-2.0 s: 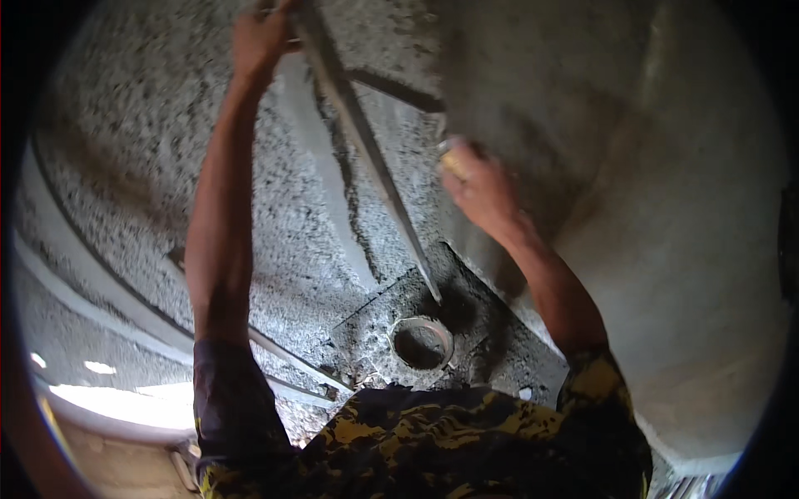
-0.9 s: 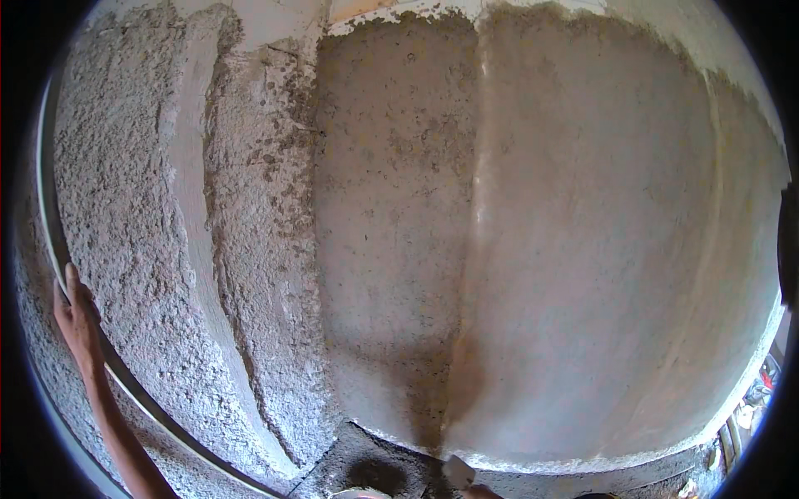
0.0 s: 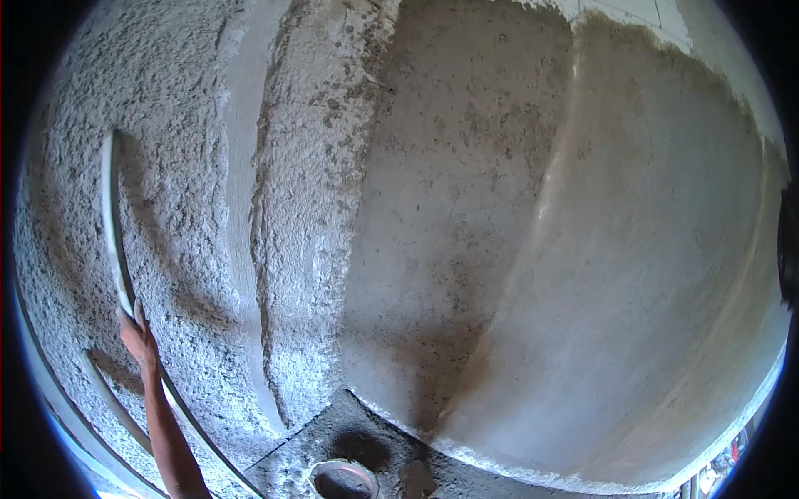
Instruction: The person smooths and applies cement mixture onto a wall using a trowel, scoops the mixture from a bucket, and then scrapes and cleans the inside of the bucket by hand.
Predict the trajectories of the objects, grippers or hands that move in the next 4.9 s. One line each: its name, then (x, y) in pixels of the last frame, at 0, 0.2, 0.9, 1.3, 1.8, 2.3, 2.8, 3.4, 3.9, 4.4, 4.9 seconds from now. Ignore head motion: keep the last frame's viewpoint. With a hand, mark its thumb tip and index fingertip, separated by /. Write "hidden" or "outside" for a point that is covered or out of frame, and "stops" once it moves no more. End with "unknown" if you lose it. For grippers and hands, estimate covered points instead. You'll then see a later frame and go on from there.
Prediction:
long metal straightedge: (140, 331) (156, 369) (188, 409) (200, 409) (192, 426) (203, 413) (211, 444) stops
wooden-handled trowel: (417, 482) (412, 491) (389, 487) (377, 490) outside (468, 495) outside (354, 482) stops
left hand: (135, 302)/(124, 306) (144, 339)/(129, 340) (145, 392)/(137, 391) (148, 389)/(137, 391) (136, 390)/(130, 386) (149, 391)/(140, 386) outside outside outside outside outside
right hand: (420, 492)/(420, 489) outside (399, 482)/(402, 489) (380, 485)/(382, 488) (390, 496)/(384, 495) outside outside outside outside unknown

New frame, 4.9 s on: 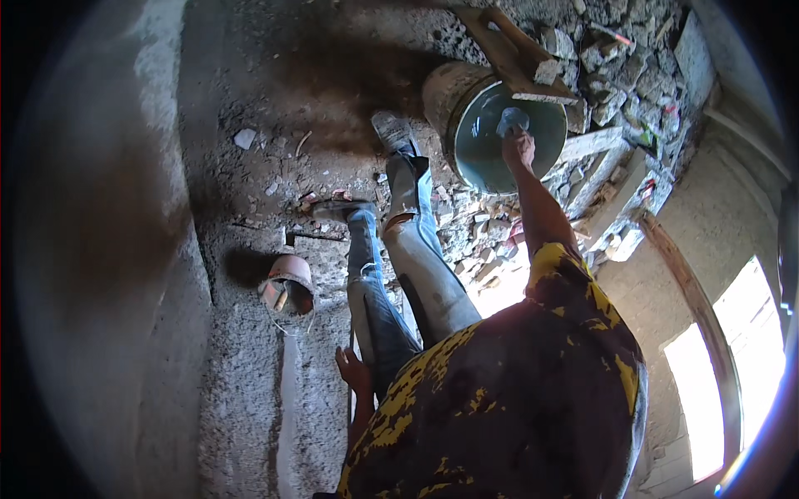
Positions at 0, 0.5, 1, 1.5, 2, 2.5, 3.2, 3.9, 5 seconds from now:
small plastic cup: (513, 122) (437, 165) (278, 355) (282, 371) (280, 370) (278, 370) hidden hidden hidden
left hand: (347, 351)/(339, 348) (353, 344)/(348, 340) (388, 343)/(392, 336) (402, 339)/(410, 327) (381, 345)/(386, 333) (418, 308)/(426, 296) (339, 347)/(349, 331) (247, 363)/(250, 346) (335, 258)/(360, 261)
right hand: (506, 130)/(508, 129) (457, 204)/(447, 192) (297, 364)/(288, 358) (293, 376)/(285, 373) (285, 335)/(272, 326) (290, 374)/(276, 365) (315, 266)/(309, 250) (237, 328)/(232, 315) (281, 297)/(278, 284)

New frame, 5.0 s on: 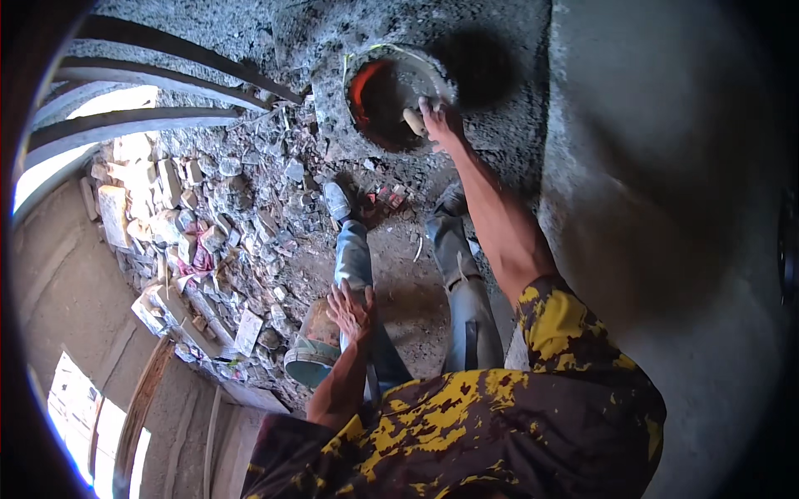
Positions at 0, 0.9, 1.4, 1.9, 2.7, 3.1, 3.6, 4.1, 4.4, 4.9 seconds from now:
wooden-handled trowel: (411, 115) (410, 136) (436, 76) (396, 130) (416, 124) (432, 74) (410, 92) (387, 112) (408, 101) (432, 87)
left hand: (368, 292)/(340, 280) (339, 289)/(318, 278) (338, 285)/(318, 274) (338, 281)/(318, 269) unknown
right hand: (420, 105)/(428, 108) (406, 143)/(410, 145) (446, 99)/(447, 88) (406, 131)/(400, 137) (415, 129)/(419, 135) (445, 108)/(445, 93) (436, 132)/(442, 127) (411, 119)/(390, 122) (429, 115)/(413, 121) (441, 120)/(450, 113)

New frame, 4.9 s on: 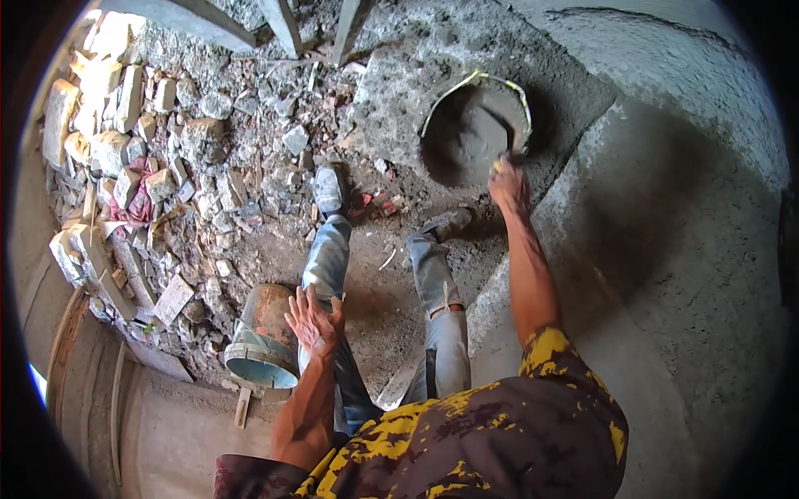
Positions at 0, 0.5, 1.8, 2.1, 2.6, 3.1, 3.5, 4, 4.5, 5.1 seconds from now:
wooden-handled trowel: (496, 135) (501, 132) (502, 147) (471, 138) (488, 152) (480, 134) (466, 160) (461, 144) (485, 132) (458, 171)
right hand: (488, 170)/(497, 166) (495, 170)/(503, 164) (488, 171)/(495, 166) (476, 181)/(481, 167) (471, 167)/(470, 170) (464, 167)/(466, 170) (464, 174)/(469, 170) (480, 176)/(477, 169) (485, 173)/(490, 167) (461, 180)/(465, 184)

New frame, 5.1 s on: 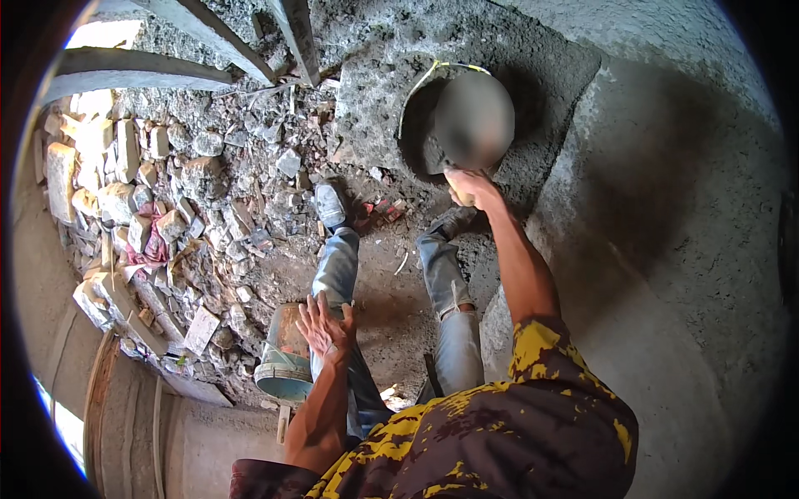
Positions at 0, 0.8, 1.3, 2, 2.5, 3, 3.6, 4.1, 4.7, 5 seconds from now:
wooden-handled trowel: (449, 165) (475, 114) (472, 126) (436, 135) (446, 141) (436, 144) (440, 156) (626, 253) (474, 126) (426, 136)
left hand: (349, 308)/(323, 291) (344, 308)/(321, 294) (345, 305)/(323, 288) (345, 306)/(320, 288) (346, 306)/(320, 288) (338, 313)/(314, 293) (344, 309)/(322, 289) (356, 316)/(331, 301) (355, 330)/(332, 314) (344, 330)/(321, 314)
right hand: (453, 174)/(459, 177) (459, 153)/(461, 153) (462, 164)/(465, 162) (446, 152)/(436, 157) (446, 170)/(444, 175) (414, 164)/(427, 159) (437, 203)/(449, 195) (606, 284)/(601, 278) (479, 159)/(480, 156) (434, 172)/(444, 172)

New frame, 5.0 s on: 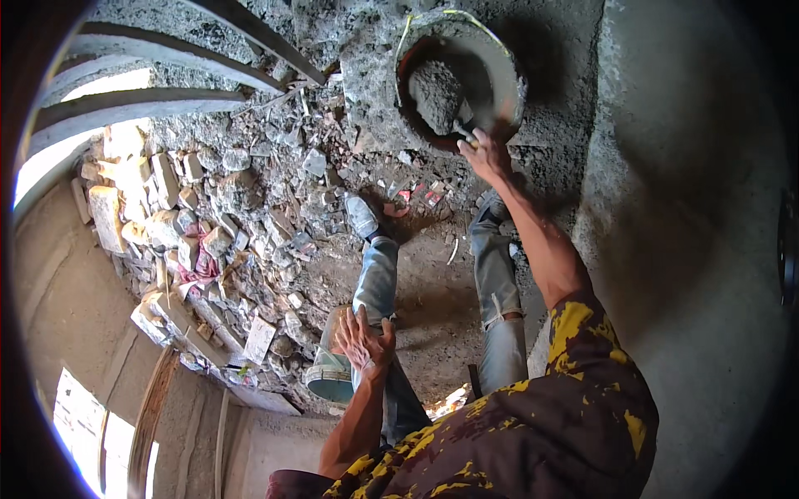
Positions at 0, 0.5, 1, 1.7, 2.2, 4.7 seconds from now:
wooden-handled trowel: (444, 106) (357, 155) (731, 228) (439, 109) (321, 143) (486, 91)
left hand: (384, 322)/(358, 306) (390, 312)/(363, 298) (380, 331)/(351, 314) (376, 318)/(352, 300) (378, 306)/(352, 290) (385, 307)/(359, 290)
right hand: (462, 142)/(473, 140) (413, 212)/(416, 201) (716, 261)/(711, 261) (454, 141)/(467, 141) (388, 194)/(395, 191) (502, 127)/(507, 126)

